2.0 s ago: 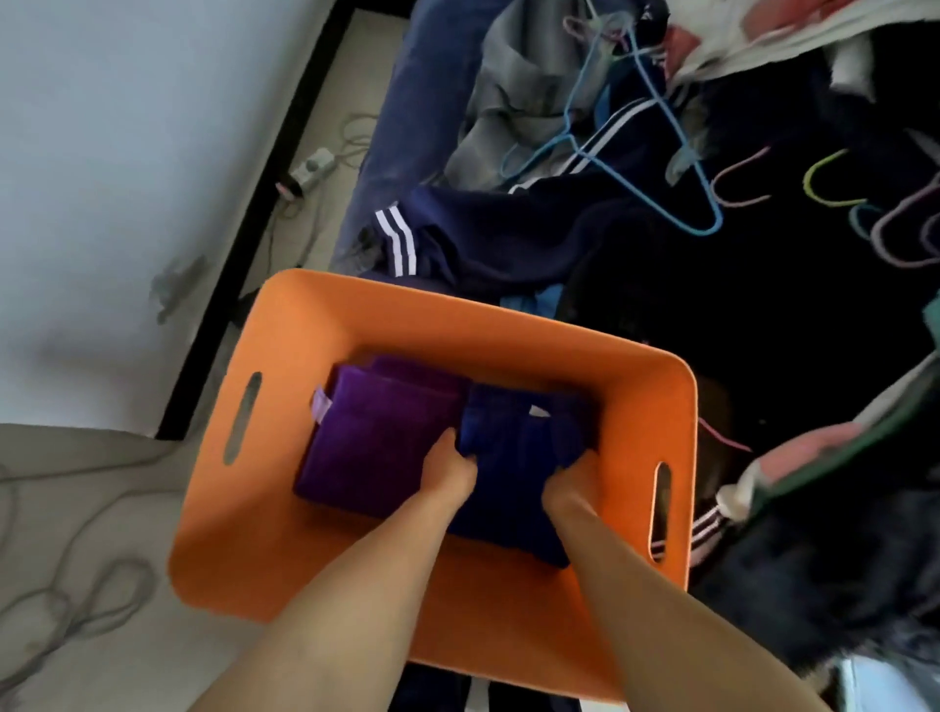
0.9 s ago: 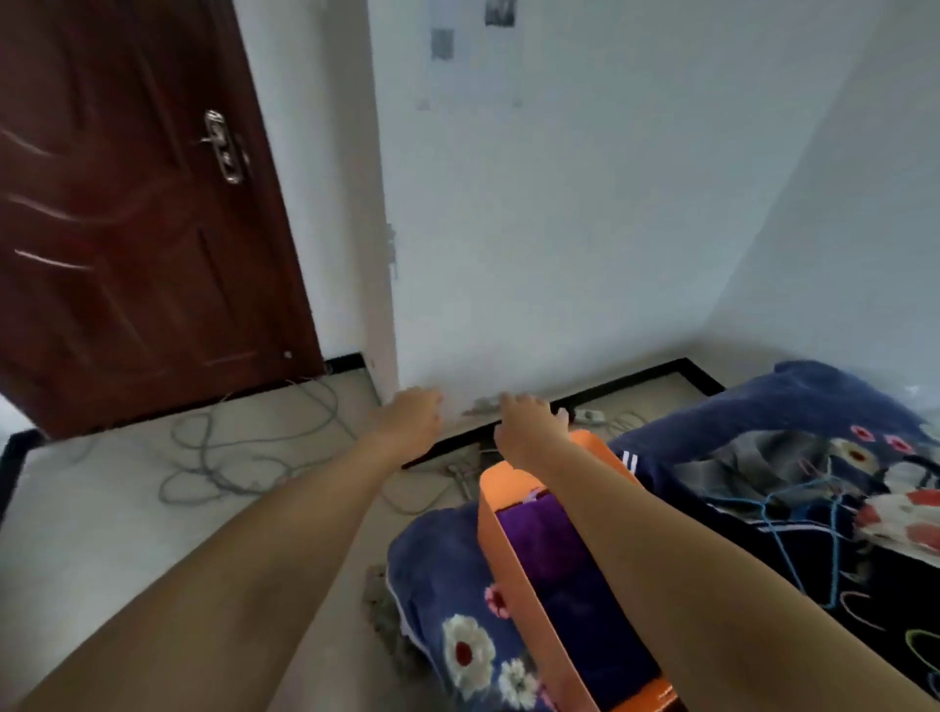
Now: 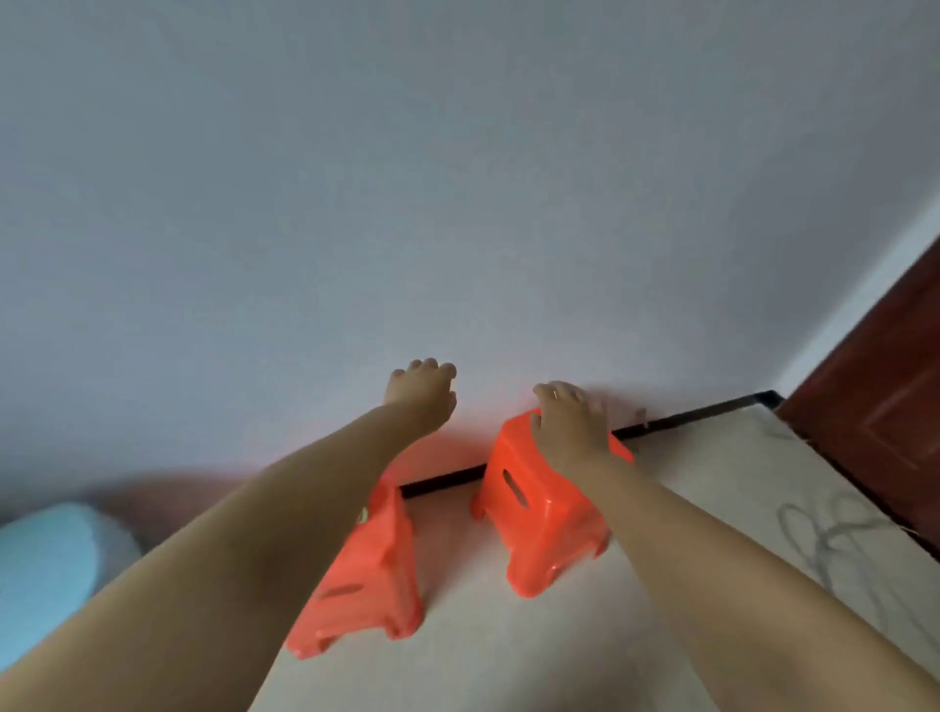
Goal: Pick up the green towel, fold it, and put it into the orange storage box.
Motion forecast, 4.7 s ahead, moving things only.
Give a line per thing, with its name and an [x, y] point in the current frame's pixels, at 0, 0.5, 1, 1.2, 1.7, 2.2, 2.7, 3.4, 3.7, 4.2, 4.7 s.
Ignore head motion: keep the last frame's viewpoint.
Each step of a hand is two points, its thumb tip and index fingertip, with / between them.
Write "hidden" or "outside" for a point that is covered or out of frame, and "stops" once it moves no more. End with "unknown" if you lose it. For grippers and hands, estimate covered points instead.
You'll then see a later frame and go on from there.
green towel: hidden [313, 516] [313, 516] [326, 508] [338, 512] [330, 434] [328, 394] [298, 392] [297, 386] [284, 424] [290, 442]
left hand: [449, 388]/[448, 371] [202, 500]/[204, 485] [238, 482]/[241, 477] [272, 513]/[273, 504] [286, 504]/[289, 513] [249, 392]/[263, 404] [280, 422]/[283, 448] [201, 339]/[217, 336] [174, 338]/[187, 340] [181, 330]/[174, 333] [181, 380]/[180, 377]
right hand: [536, 413]/[536, 391] [332, 461]/[324, 444] [327, 462]/[334, 451] [345, 491]/[356, 489] [367, 477]/[367, 483] [392, 413]/[396, 412] [330, 328]/[313, 326] [348, 299]/[333, 287] [363, 339]/[346, 327] [340, 358]/[339, 368] [374, 386]/[361, 384]

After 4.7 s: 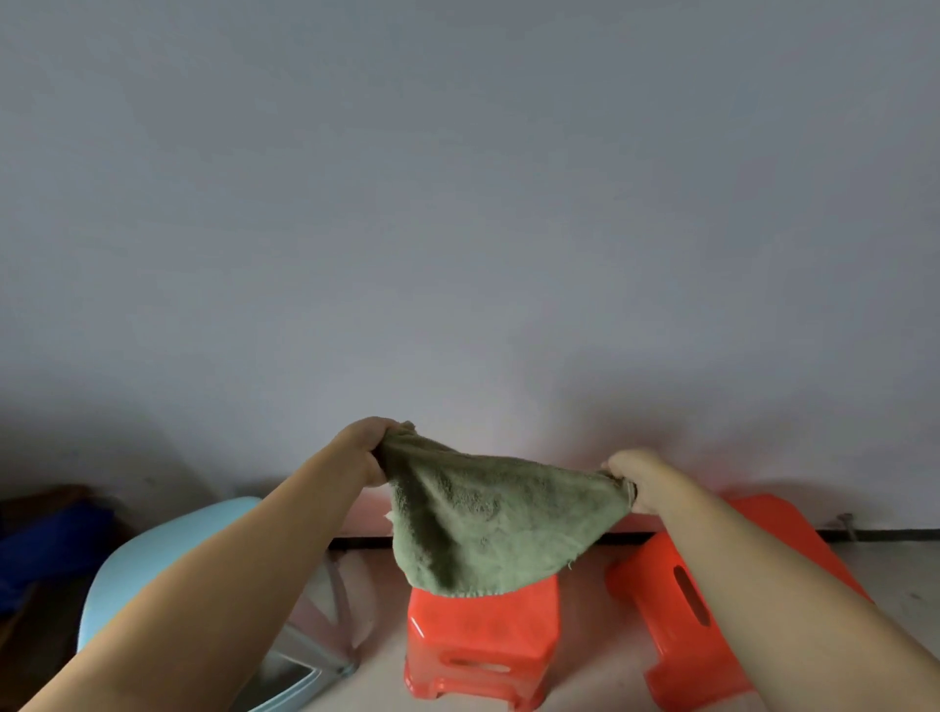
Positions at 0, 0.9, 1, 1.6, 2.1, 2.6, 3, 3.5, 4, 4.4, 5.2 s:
green towel: [496, 517] [505, 443] [502, 427] [513, 422] [529, 451] [503, 410] [498, 404] [498, 482] [499, 564] [503, 562] [509, 559]
left hand: [414, 438]/[416, 436] [380, 372]/[379, 373] [372, 351]/[372, 358] [385, 339]/[392, 339] [407, 415]/[410, 420] [378, 364]/[394, 362] [394, 360]/[407, 360] [399, 488]/[408, 488] [402, 554]/[413, 558] [426, 510]/[431, 516] [447, 555]/[447, 560]
right hand: [610, 479]/[597, 476] [638, 359]/[633, 348] [640, 357]/[632, 337] [667, 341]/[665, 335] [679, 352]/[672, 347] [633, 357]/[627, 358] [610, 354]/[604, 354] [604, 473]/[597, 473] [594, 551]/[588, 555] [586, 533]/[582, 532] [576, 550]/[571, 546]

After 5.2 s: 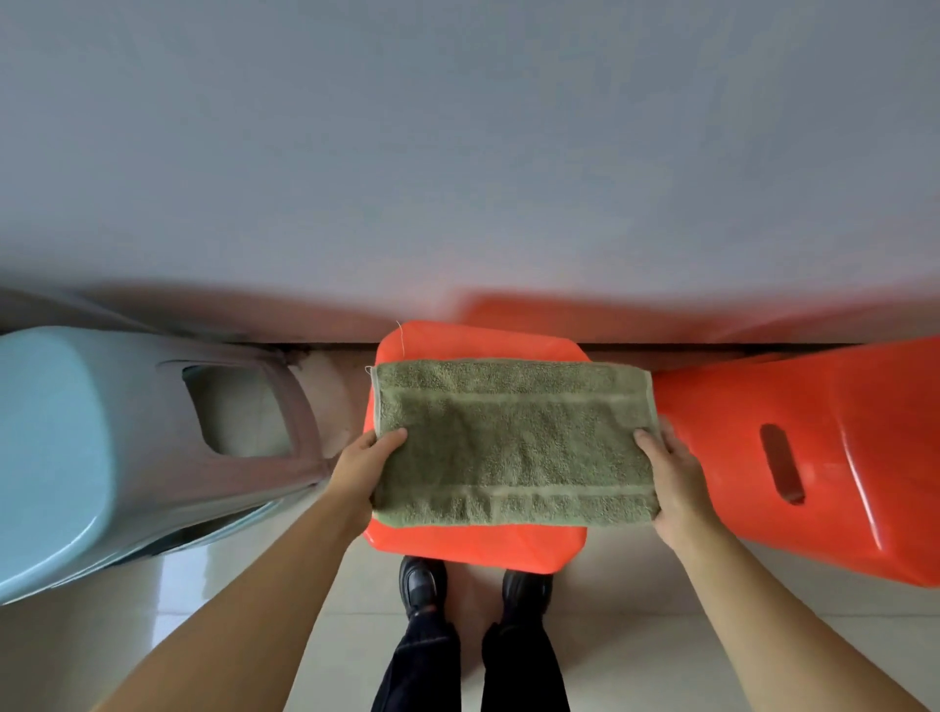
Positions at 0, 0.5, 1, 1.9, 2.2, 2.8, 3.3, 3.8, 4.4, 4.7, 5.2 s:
green towel: [513, 443] [441, 433] [443, 451] [760, 581] outside hidden hidden outside outside outside outside
left hand: [407, 434]/[410, 435] [351, 409]/[395, 431] [408, 436]/[390, 440] [690, 535]/[714, 510] unknown
right hand: [634, 433]/[625, 428] [372, 445]/[380, 424] [482, 439]/[512, 415] [935, 679]/[827, 539] unknown

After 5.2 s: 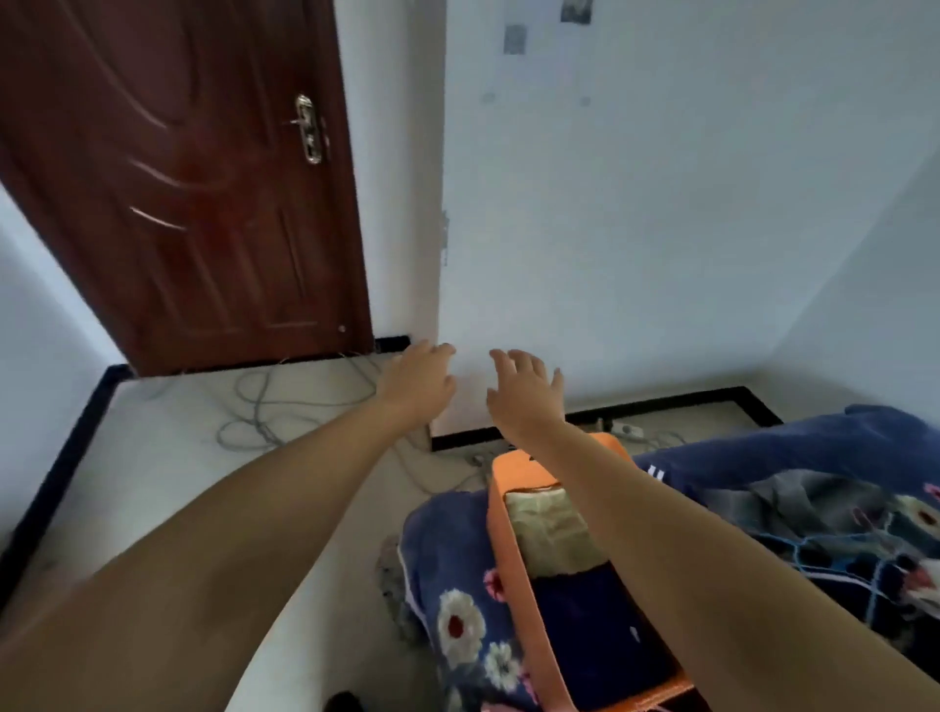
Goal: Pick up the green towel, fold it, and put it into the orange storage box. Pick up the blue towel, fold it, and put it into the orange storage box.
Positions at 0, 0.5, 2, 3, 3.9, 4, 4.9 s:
left hand: [449, 371]/[448, 345] outside unknown
right hand: [497, 385]/[496, 346] outside unknown

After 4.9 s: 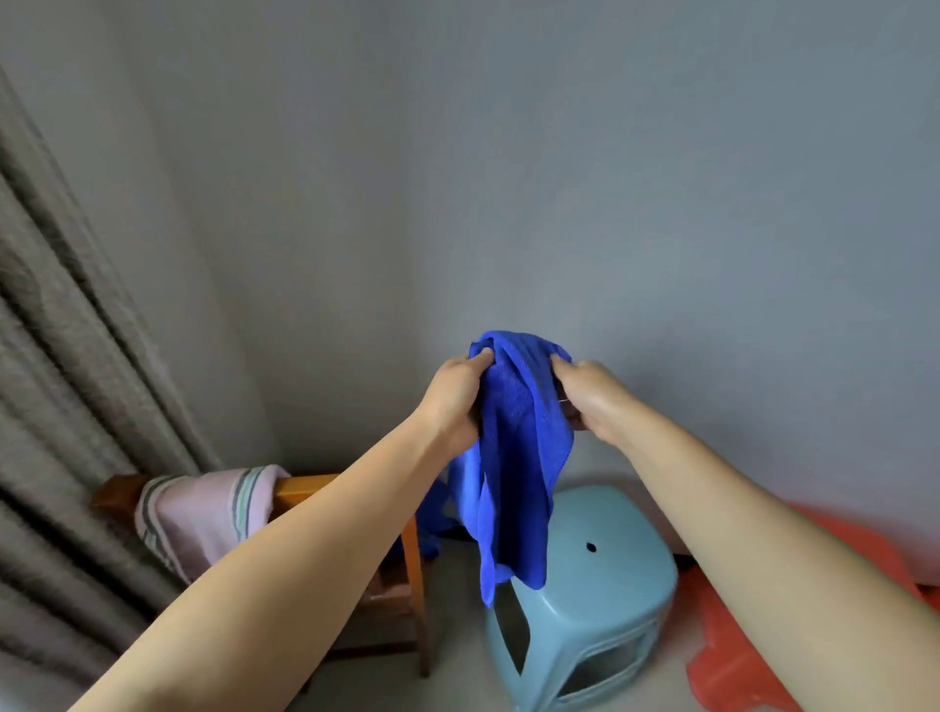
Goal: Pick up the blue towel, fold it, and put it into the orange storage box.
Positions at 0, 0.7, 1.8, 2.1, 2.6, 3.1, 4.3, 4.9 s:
bright blue towel: [514, 448] [601, 411] [574, 444] [577, 443] [623, 443] [628, 442] [606, 574] [589, 598]
left hand: [495, 358]/[517, 359] [475, 322]/[474, 325] [438, 330]/[424, 333] [451, 334]/[447, 343] [486, 368]/[488, 375] [507, 394]/[522, 388] [523, 551]/[531, 554] [517, 533]/[516, 548]
right hand: [549, 357]/[534, 379] [752, 322]/[740, 314] [707, 401]/[682, 375] [724, 401]/[700, 394] [764, 374]/[754, 368] [752, 381]/[746, 384] [720, 566]/[715, 564] [664, 543]/[665, 552]

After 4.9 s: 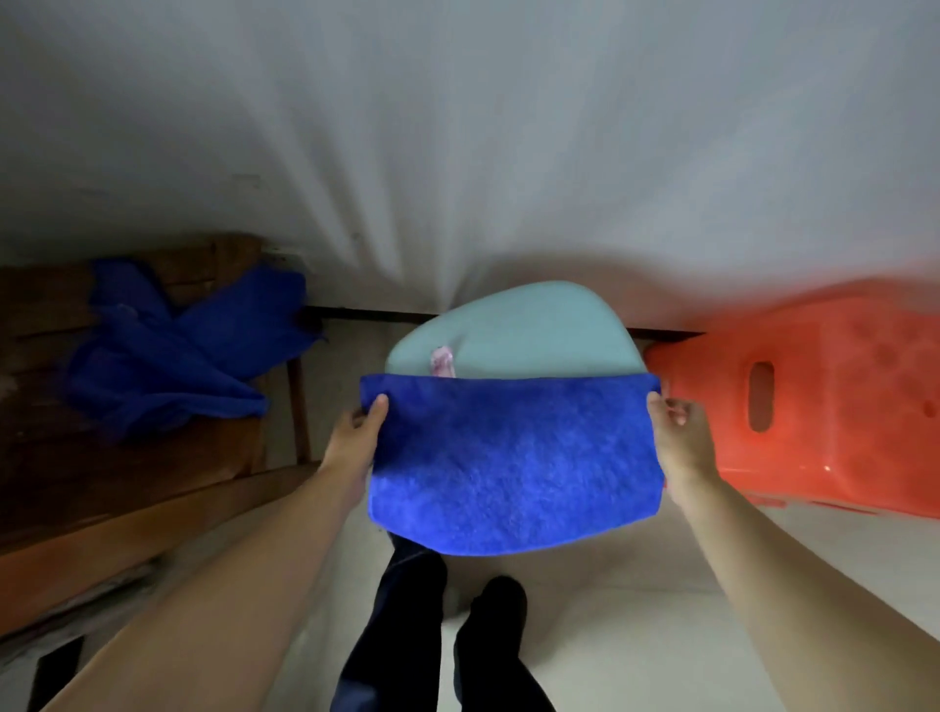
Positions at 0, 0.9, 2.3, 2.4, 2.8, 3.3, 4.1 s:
bright blue towel: [513, 461] [533, 429] [464, 425] [486, 416] [936, 488] hidden hidden
left hand: [387, 391]/[391, 408] [404, 402]/[400, 399] [415, 376]/[424, 378] [432, 363]/[443, 363] [887, 360]/[879, 361] unknown
right hand: [652, 394]/[651, 410] [654, 408]/[648, 423] [513, 409]/[506, 405] [541, 403]/[534, 388] outside unknown

